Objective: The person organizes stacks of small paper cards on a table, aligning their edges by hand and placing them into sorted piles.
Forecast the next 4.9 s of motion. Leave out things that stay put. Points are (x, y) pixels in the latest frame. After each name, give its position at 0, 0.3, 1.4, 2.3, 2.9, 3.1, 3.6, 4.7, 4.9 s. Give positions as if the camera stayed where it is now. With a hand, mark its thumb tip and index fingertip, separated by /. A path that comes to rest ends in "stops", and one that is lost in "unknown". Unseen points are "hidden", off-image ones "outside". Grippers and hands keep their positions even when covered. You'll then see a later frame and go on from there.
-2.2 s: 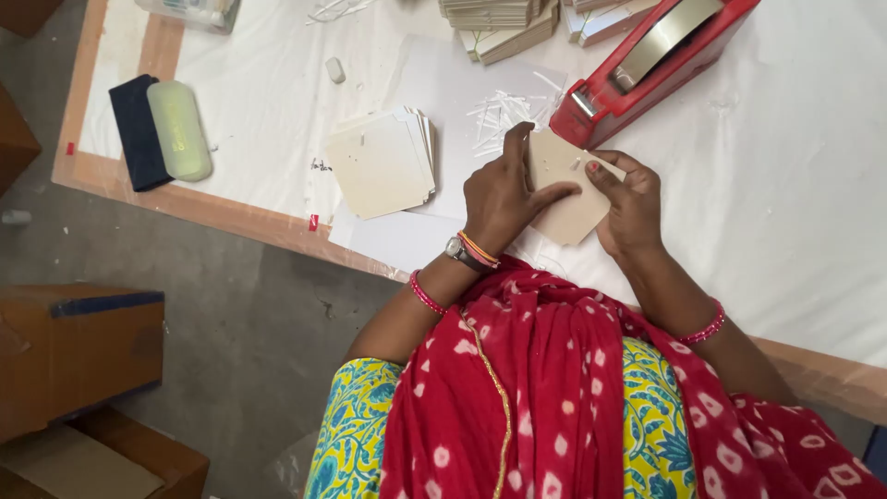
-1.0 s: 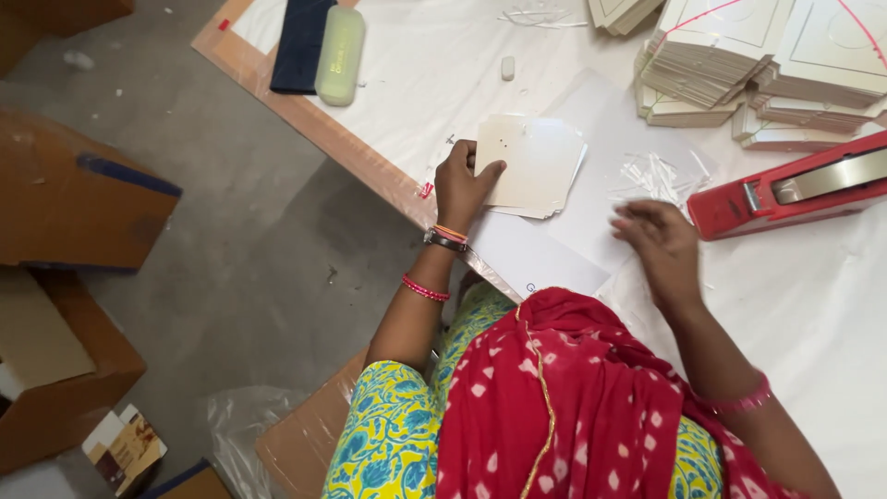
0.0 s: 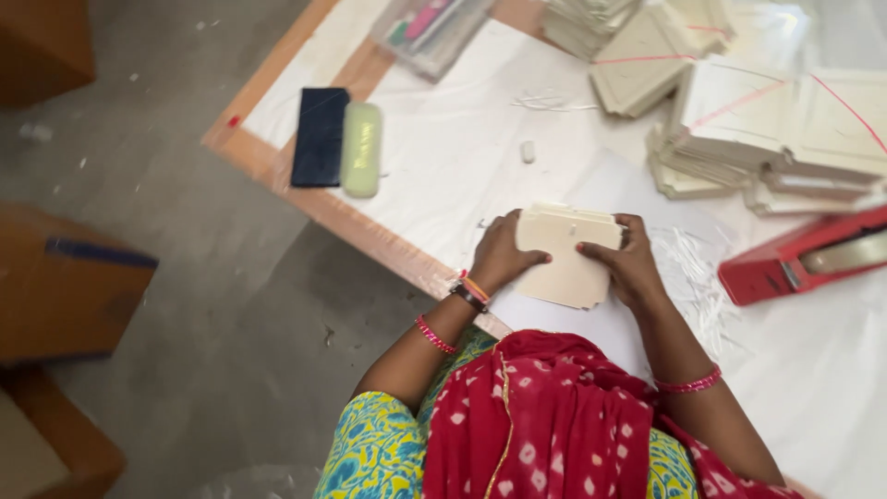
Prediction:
stack of cream paper cards: (565, 256) (599, 230) (659, 240) (639, 254) (661, 256) (661, 258) (640, 252) (657, 281) (636, 276)
left hand: (551, 260)/(523, 212) (567, 268)/(541, 199) (625, 267)/(656, 227) (600, 278)/(626, 270) (612, 250)/(612, 219) (616, 250)/(615, 219) (611, 280)/(603, 211) (646, 336)/(680, 219) (613, 331)/(649, 208)
right hand: (581, 245)/(610, 218) (603, 264)/(645, 217) (681, 240)/(678, 227) (640, 242)/(658, 206) (689, 282)/(707, 244) (686, 285)/(703, 255) (643, 288)/(692, 252) (632, 315)/(701, 276) (629, 310)/(686, 272)

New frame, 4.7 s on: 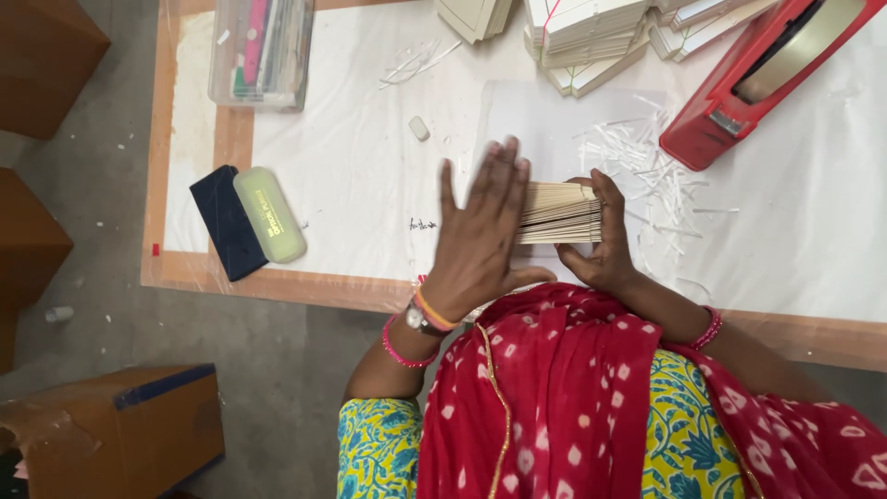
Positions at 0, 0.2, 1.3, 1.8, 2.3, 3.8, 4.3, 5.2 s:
clear plastic stationery box: (262, 46) (262, 46) (262, 46) (262, 46) (262, 46) (237, 74) (234, 64) (271, 102)
left hand: (561, 271)/(517, 155) (533, 280)/(488, 157) (515, 225)/(493, 180) (517, 229)/(494, 183) (526, 235)/(516, 191) (261, 106)/(201, 84) (219, 93)/(195, 104) (290, 133)/(261, 142)
right hand: (558, 242)/(595, 174) (556, 237)/(582, 177) (555, 231)/(570, 185) (561, 230)/(575, 185) (551, 235)/(572, 191) (548, 223)/(547, 187) (549, 225)/(549, 197) (543, 233)/(545, 200)

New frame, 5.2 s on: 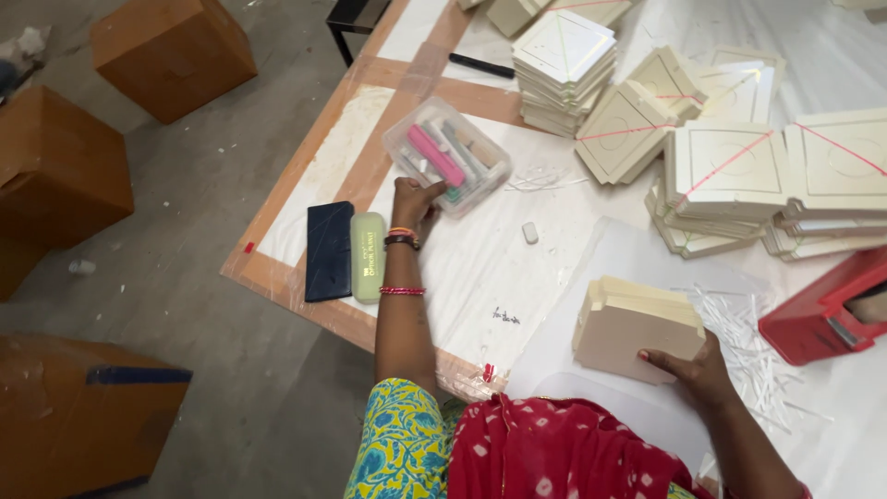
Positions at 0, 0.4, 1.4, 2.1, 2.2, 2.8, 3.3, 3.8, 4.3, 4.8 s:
red rubber band: hidden hidden hidden hidden hidden hidden hidden hidden (464, 162) (580, 260)
left hand: (447, 185)/(418, 182) (415, 143)/(383, 148) (408, 150)/(399, 165) (487, 150)/(492, 148) (495, 156)/(501, 156) (482, 178)/(487, 172) (476, 182)/(483, 166) (472, 189)/(474, 192) (474, 174)/(466, 180) (573, 261)/(572, 263)

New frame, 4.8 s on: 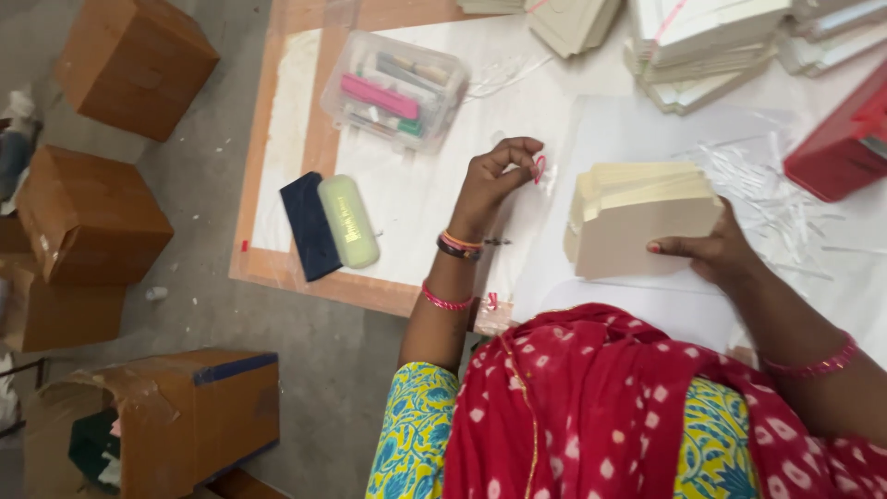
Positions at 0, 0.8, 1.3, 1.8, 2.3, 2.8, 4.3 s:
stack of cream paper cards: (642, 219) (613, 229) (605, 226) (620, 214) (634, 216) (619, 219) (604, 250)
red rubber band: (538, 169) (569, 177) (587, 181) (556, 165) (625, 126) (570, 131) hidden
left hand: (531, 173)/(531, 175) (588, 200)/(589, 206) (576, 180)/(577, 183) (540, 174)/(547, 167) (678, 204)/(632, 120) (548, 194)/(563, 136) (596, 208)/(608, 201)
right hand: (656, 249)/(655, 200) (637, 257)/(634, 206) (625, 256)/(624, 203) (634, 246)/(642, 205) (636, 251)/(640, 198) (629, 252)/(641, 203) (619, 275)/(609, 214)

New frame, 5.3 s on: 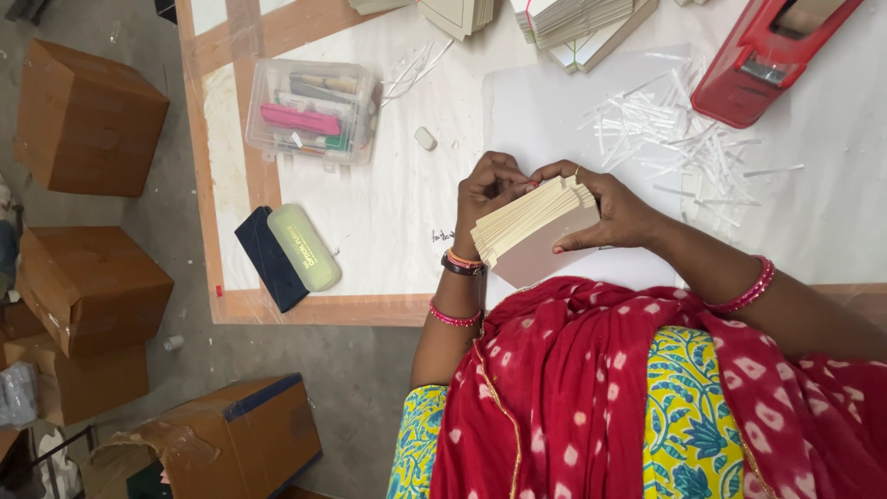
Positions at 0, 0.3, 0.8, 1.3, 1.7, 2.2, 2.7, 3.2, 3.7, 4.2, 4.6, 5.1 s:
stack of cream paper cards: (536, 230) (537, 224) (539, 238) (540, 229) (562, 212) (584, 177) (586, 176) (583, 176) (583, 182) (545, 183) (535, 167) (537, 183)
red rubber band: (531, 184) (533, 185) (536, 185) (541, 171) (570, 181) (593, 184) (588, 183) (589, 185) (593, 191) (591, 160) (585, 153) (541, 164)
left hand: (530, 186)/(526, 179) (524, 184)/(525, 184) (528, 183)/(529, 191) (506, 178)/(521, 140) (537, 273)/(565, 251) (529, 287)/(527, 272) (513, 261)/(530, 249) (526, 239)/(507, 238) (487, 225)/(453, 192) (510, 204)/(489, 155) (512, 195)/(486, 153) (495, 196)/(476, 173)
right hand: (554, 252)/(534, 189) (555, 247)/(538, 194) (562, 256)/(548, 214) (553, 250)/(558, 206) (567, 225)/(565, 173) (594, 183)/(603, 131) (601, 173)/(591, 132) (604, 169)/(589, 133) (596, 190)/(596, 131) (553, 206)/(573, 136) (558, 192)/(572, 131) (563, 179)/(576, 118)

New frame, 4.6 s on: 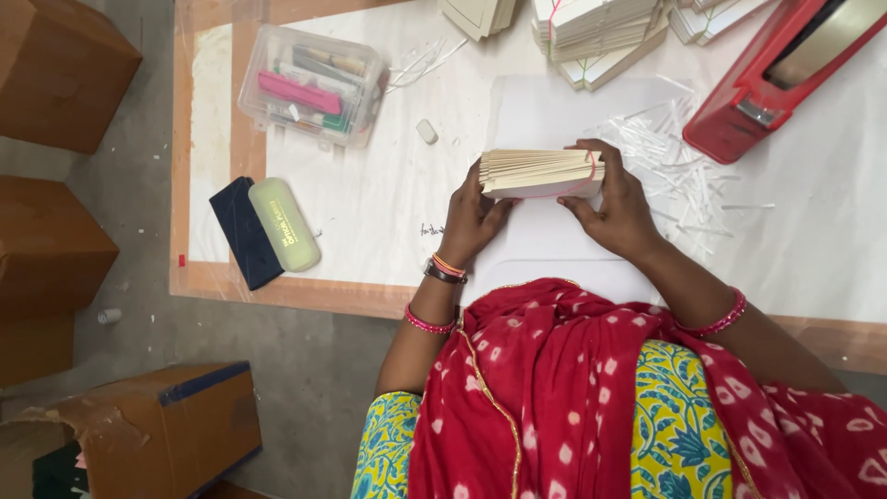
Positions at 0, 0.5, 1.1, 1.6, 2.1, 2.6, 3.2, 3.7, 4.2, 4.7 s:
stack of cream paper cards: (542, 173) (544, 188) (552, 201) (560, 176) (550, 176) (544, 171) (546, 180) (548, 176) (528, 184) (477, 82)
red rubber band: (592, 166) (551, 170) (547, 206) (553, 185) (543, 184) (536, 199) (537, 205) (503, 201) (472, 198) (471, 80)
left hand: (515, 198)/(495, 154) (501, 196)/(487, 170) (490, 188)/(467, 169) (522, 206)/(510, 160) (513, 200)/(502, 157) (522, 208)/(496, 149) (525, 210)/(486, 161) (547, 225)/(500, 158) (520, 214)/(501, 174) (442, 112)/(439, 80)
right hand: (561, 200)/(583, 143) (569, 187)/(592, 129) (589, 196)/(589, 149) (609, 170)/(604, 142) (602, 170)/(593, 139) (588, 195)/(601, 126) (563, 203)/(594, 135) (556, 212)/(590, 142) (561, 208)/(581, 138) (551, 202)/(540, 164)

